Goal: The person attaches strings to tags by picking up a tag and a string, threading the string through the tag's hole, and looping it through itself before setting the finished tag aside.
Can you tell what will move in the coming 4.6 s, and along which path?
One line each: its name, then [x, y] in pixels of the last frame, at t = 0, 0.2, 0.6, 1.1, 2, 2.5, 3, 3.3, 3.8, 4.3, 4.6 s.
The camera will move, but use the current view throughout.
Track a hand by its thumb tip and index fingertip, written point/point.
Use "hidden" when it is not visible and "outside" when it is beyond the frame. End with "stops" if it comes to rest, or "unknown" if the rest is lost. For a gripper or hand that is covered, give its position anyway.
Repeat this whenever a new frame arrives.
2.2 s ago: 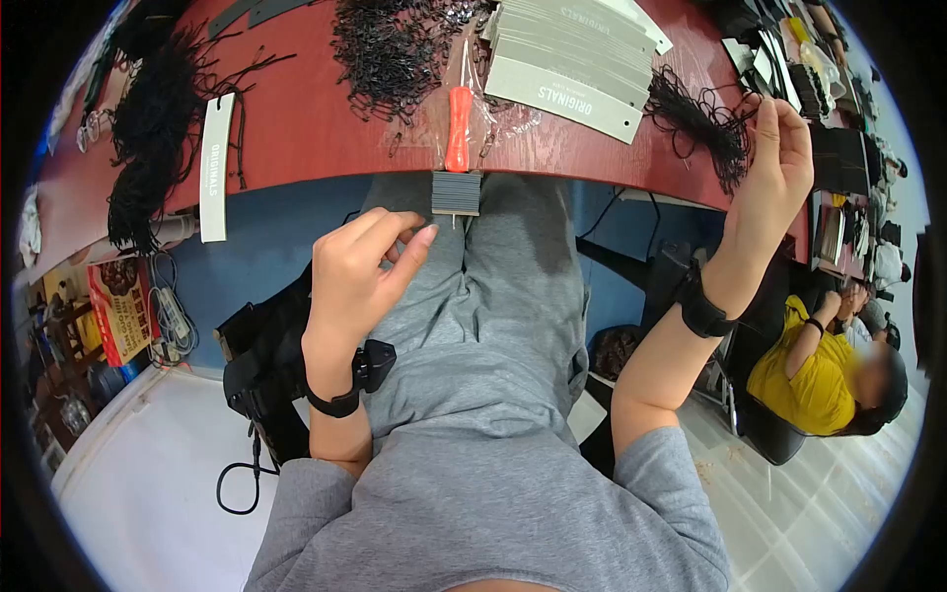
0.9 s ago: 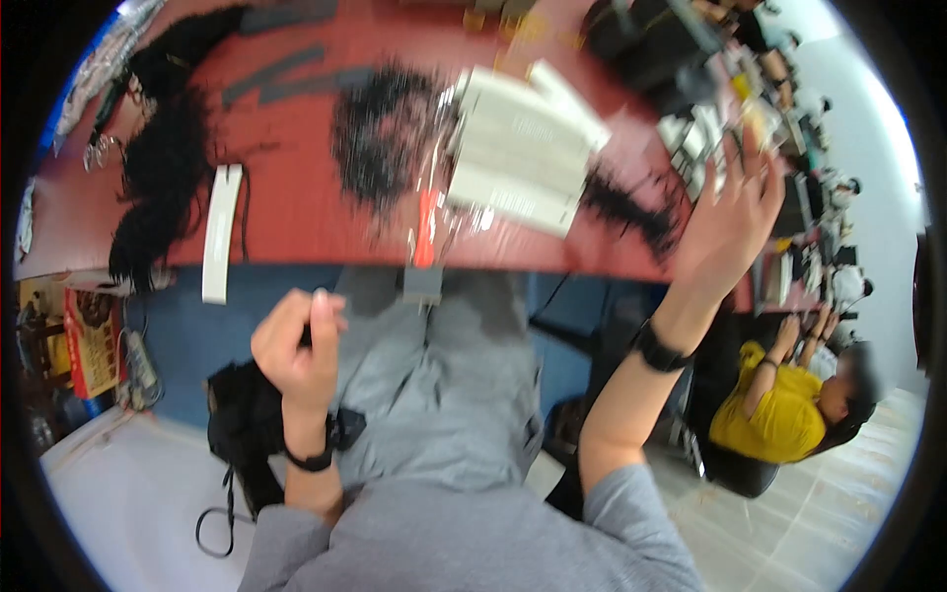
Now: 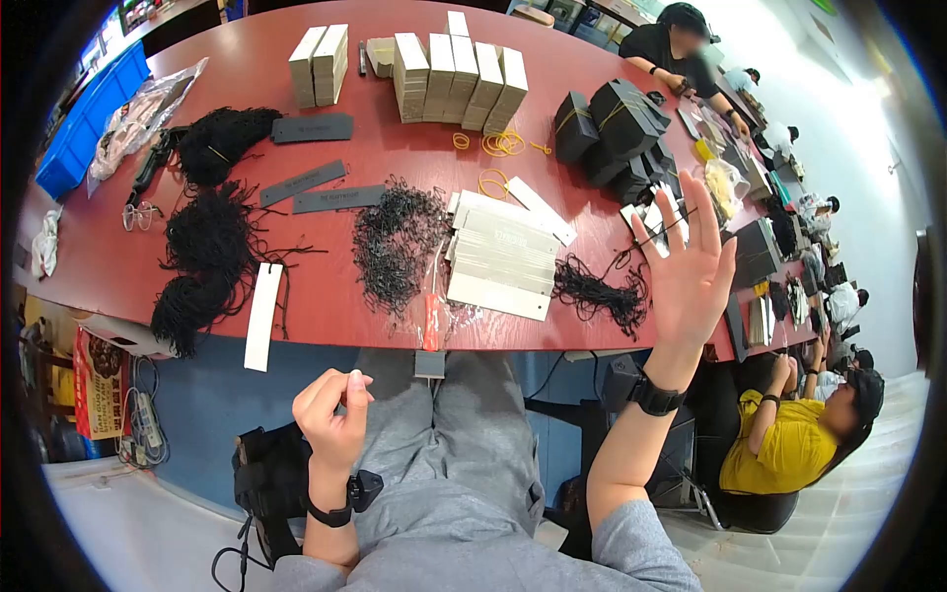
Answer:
black string loop: [666, 228] [670, 233] [658, 245] [676, 264] [425, 409] [438, 389] [436, 390] [436, 390] [433, 389] [429, 397] [426, 410]
left hand: [358, 374]/[363, 384] [358, 377]/[367, 387] [585, 369]/[582, 324] [596, 293]/[596, 297] [409, 401]/[412, 403] [416, 377]/[414, 375] [422, 378]/[411, 371] [421, 381]/[412, 373] [424, 412]/[434, 398] [426, 429]/[427, 417] [426, 434]/[424, 426]
right hand: [738, 238]/[697, 182] [770, 252]/[732, 182] [754, 249]/[708, 180] [764, 281]/[756, 225] [441, 418]/[442, 396] [444, 404]/[437, 398] [447, 394]/[439, 391] [447, 395]/[438, 391] [439, 420]/[435, 422] [435, 418]/[436, 412] [427, 400]/[424, 393]

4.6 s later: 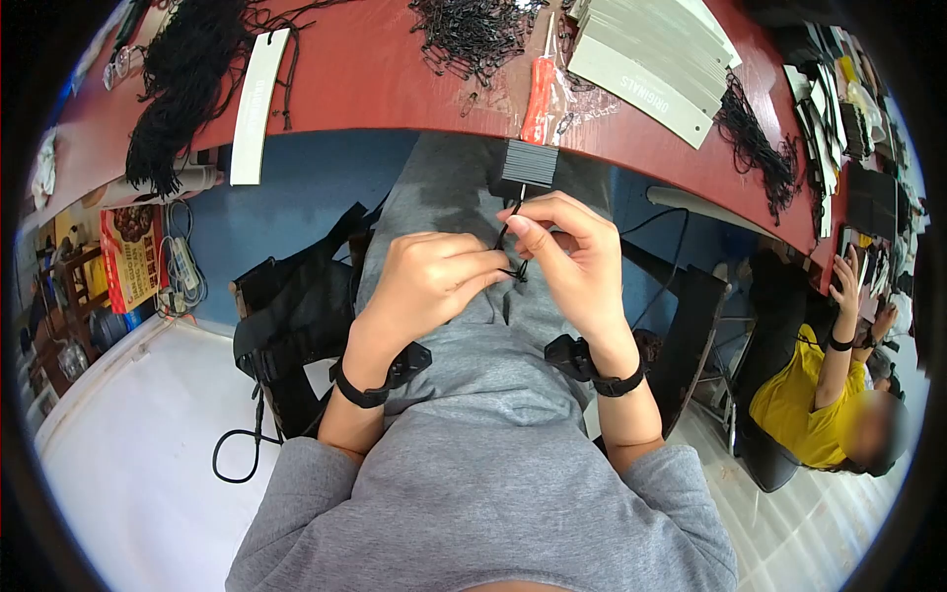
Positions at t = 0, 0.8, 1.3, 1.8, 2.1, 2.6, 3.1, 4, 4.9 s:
grey ORIGINALS tag: hidden [470, 301] [469, 310] [467, 296] [466, 288] [464, 276] [493, 301] outside outside
black string loop: [505, 240] [512, 243] [515, 245] [517, 271] [490, 259] [517, 257] [578, 255] outside outside
grey ORIGINALS tag: [642, 89] [642, 89] [642, 89] [642, 89] [642, 89] [642, 89] [642, 89] [640, 89] [608, 242]
left hand: [498, 275]/[496, 262] [485, 280]/[488, 261] [482, 297]/[482, 279] [491, 272]/[485, 256] [484, 267]/[478, 252] [497, 285]/[485, 256] [511, 323]/[506, 289] [301, 71]/[295, 60] [564, 250]/[585, 219]
right hand: [510, 227]/[506, 214] [540, 235]/[541, 226] [562, 209]/[558, 212] [556, 278]/[531, 286] [491, 281]/[487, 242] [543, 251]/[546, 244] [674, 194]/[655, 186] [686, 137]/[722, 120] [672, 314]/[713, 316]

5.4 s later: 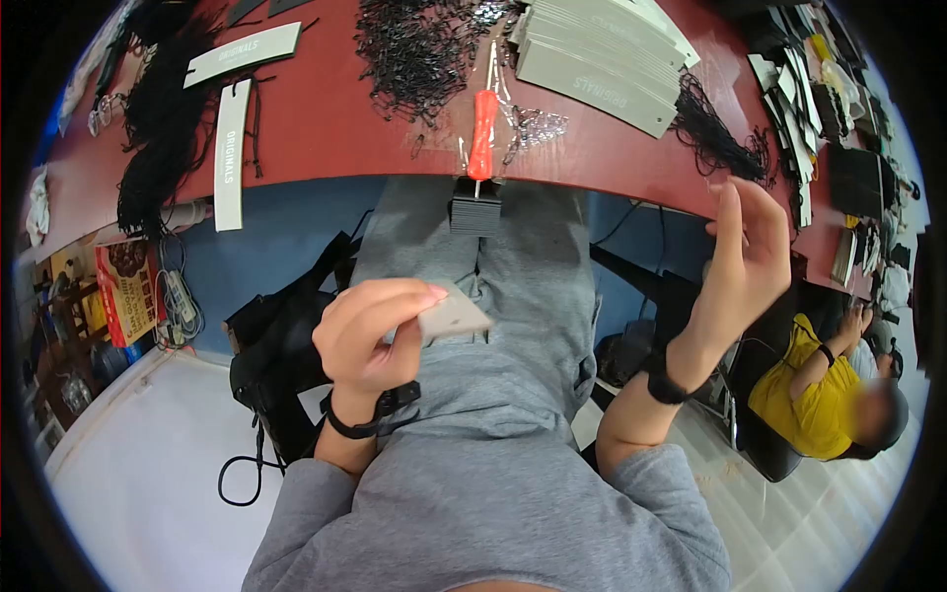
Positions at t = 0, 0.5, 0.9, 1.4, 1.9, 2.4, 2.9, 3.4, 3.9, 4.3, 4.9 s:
grey ORIGINALS tag: [450, 312] [491, 238] [477, 243] [478, 242] [487, 249] [487, 243] [487, 243] [488, 241] [483, 242] [482, 220] [485, 214]
black string loop: hidden hidden hidden hidden hidden hidden [703, 106] [803, 135] [747, 228] [455, 243] [491, 226]
left hand: [432, 297]/[427, 292] [467, 239]/[463, 231] [463, 248]/[472, 221] [463, 248]/[470, 219] [473, 255]/[480, 224] [470, 246]/[482, 221] [472, 250]/[477, 221] [469, 248]/[479, 221] [464, 250]/[478, 224] [456, 242]/[461, 222] [468, 231]/[463, 222]
right hand: [727, 190]/[734, 183] [706, 156]/[713, 153] [704, 153]/[714, 153] [739, 149]/[744, 152] [831, 163]/[823, 160] [784, 147]/[776, 148] [706, 106]/[716, 102] [854, 147]/[849, 141] [800, 209]/[786, 192] [490, 248]/[503, 231] [517, 219]/[526, 216]

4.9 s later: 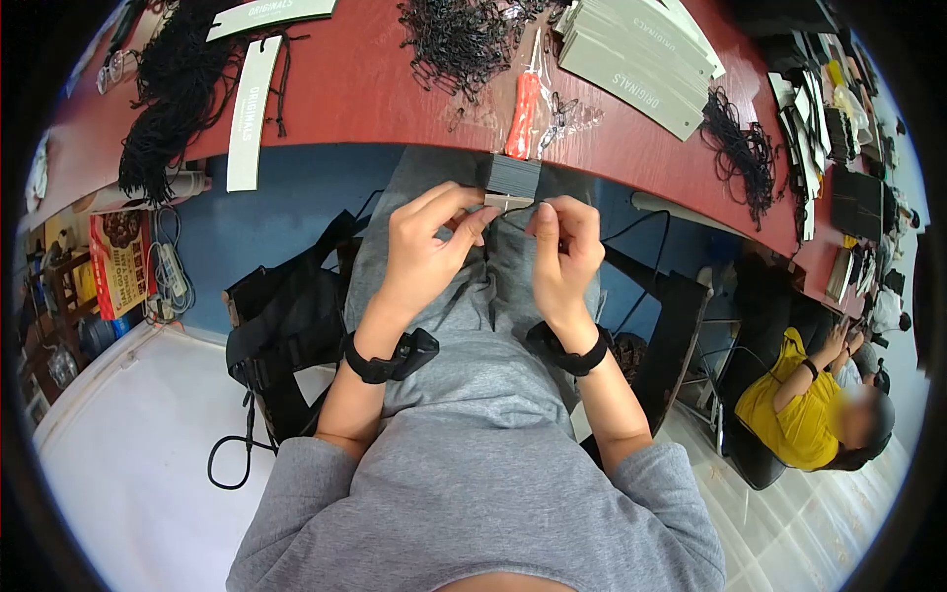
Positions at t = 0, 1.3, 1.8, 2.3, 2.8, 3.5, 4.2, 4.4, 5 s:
grey ORIGINALS tag: [507, 198] [515, 201] hidden hidden hidden hidden [420, 336] [429, 280] [488, 333]
black string loop: [515, 210] [514, 215] [505, 209] [506, 263] [490, 229] [492, 254] [462, 273] [479, 264] [599, 297]
left hand: [492, 213]/[488, 204] [499, 213]/[489, 195] [476, 253]/[507, 234] [492, 256]/[502, 235] [485, 263]/[487, 249] [472, 292]/[468, 286] [463, 265]/[458, 263] [471, 280]/[457, 265] [512, 375]/[496, 334]
right hand: [541, 205]/[549, 204] [522, 208]/[525, 214] [507, 243]/[508, 237] [520, 240]/[514, 219] [506, 242]/[510, 222] [534, 235]/[522, 234] [466, 297]/[449, 277] [485, 287]/[473, 270] [714, 209]/[701, 201]

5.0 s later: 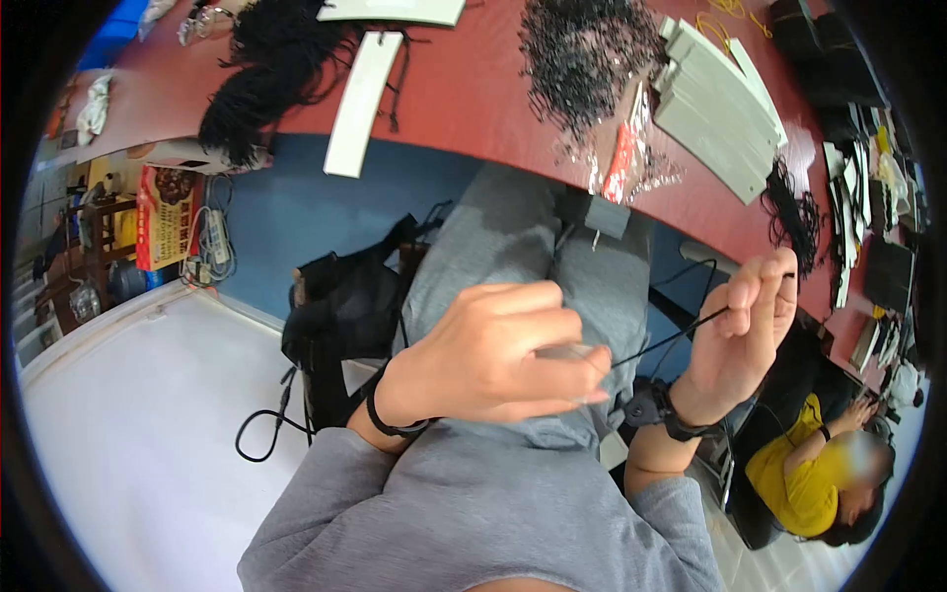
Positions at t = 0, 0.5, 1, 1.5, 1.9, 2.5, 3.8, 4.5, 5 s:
grey ORIGINALS tag: [562, 354] [341, 83] stops
grey ORIGINALS tag: [712, 152] [712, 152] [712, 156] [731, 160] [688, 302] [586, 255] [589, 233] [592, 234] [602, 236]
left hand: [583, 394]/[584, 355] [367, 22]/outside [559, 159]/[575, 112] [583, 181]/[598, 155] [647, 309]/[654, 232] [576, 255]/[578, 245] [572, 239]/[570, 227] [579, 253]/[577, 243] [590, 233]/[586, 218]
right hand: [772, 273]/[763, 265] [764, 229]/[762, 205] [745, 202]/[764, 200] [793, 202]/[799, 198] [708, 299]/[734, 292] [802, 236]/[801, 232] [621, 285]/[627, 272] [605, 254]/[608, 250] [586, 263]/[573, 266]

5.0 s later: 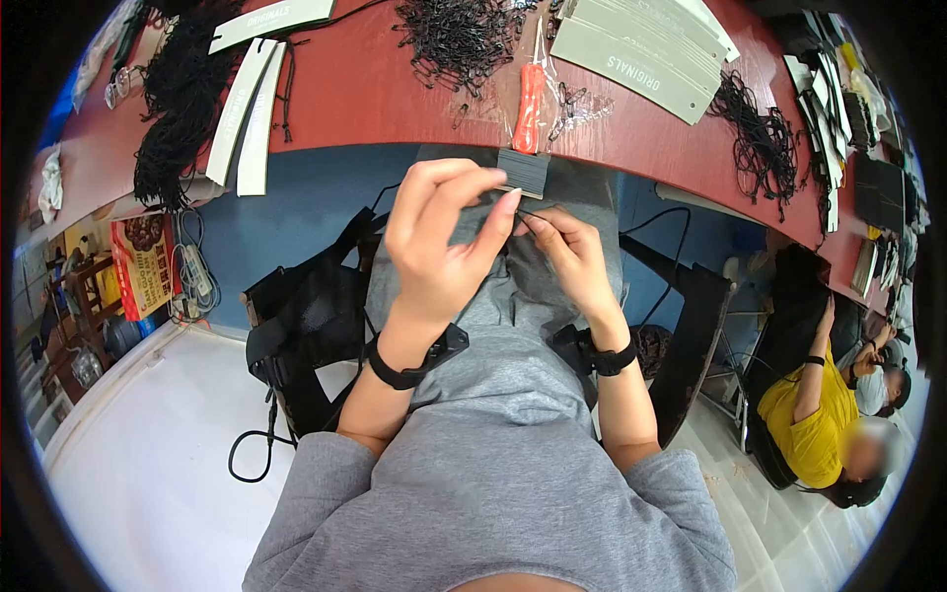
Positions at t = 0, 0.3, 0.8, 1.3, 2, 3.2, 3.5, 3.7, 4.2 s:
grey ORIGINALS tag: [524, 194] [526, 195] [521, 198] [550, 258] [467, 321] [459, 325] [422, 239] [349, 151] [417, 200]
black string loop: [522, 218] [515, 240] [516, 242] [514, 250] [495, 240] [564, 270] [568, 199] [541, 123] [543, 167]
left hand: [508, 193]/[494, 178] [508, 199]/[498, 179] [504, 208]/[495, 196] [503, 280]/[525, 260] [492, 283]/[477, 281] [502, 337]/[503, 308] [455, 250]/[450, 180] [360, 174]/[322, 100] [430, 237]/[424, 139]
right hand: [530, 224]/[519, 229] [529, 224]/[518, 227] [527, 224]/[516, 228] [531, 297]/[521, 294] [518, 218]/[516, 216] [650, 216]/[641, 209] [666, 181]/[656, 171] [677, 151]/[662, 146] [634, 136]/[584, 135]

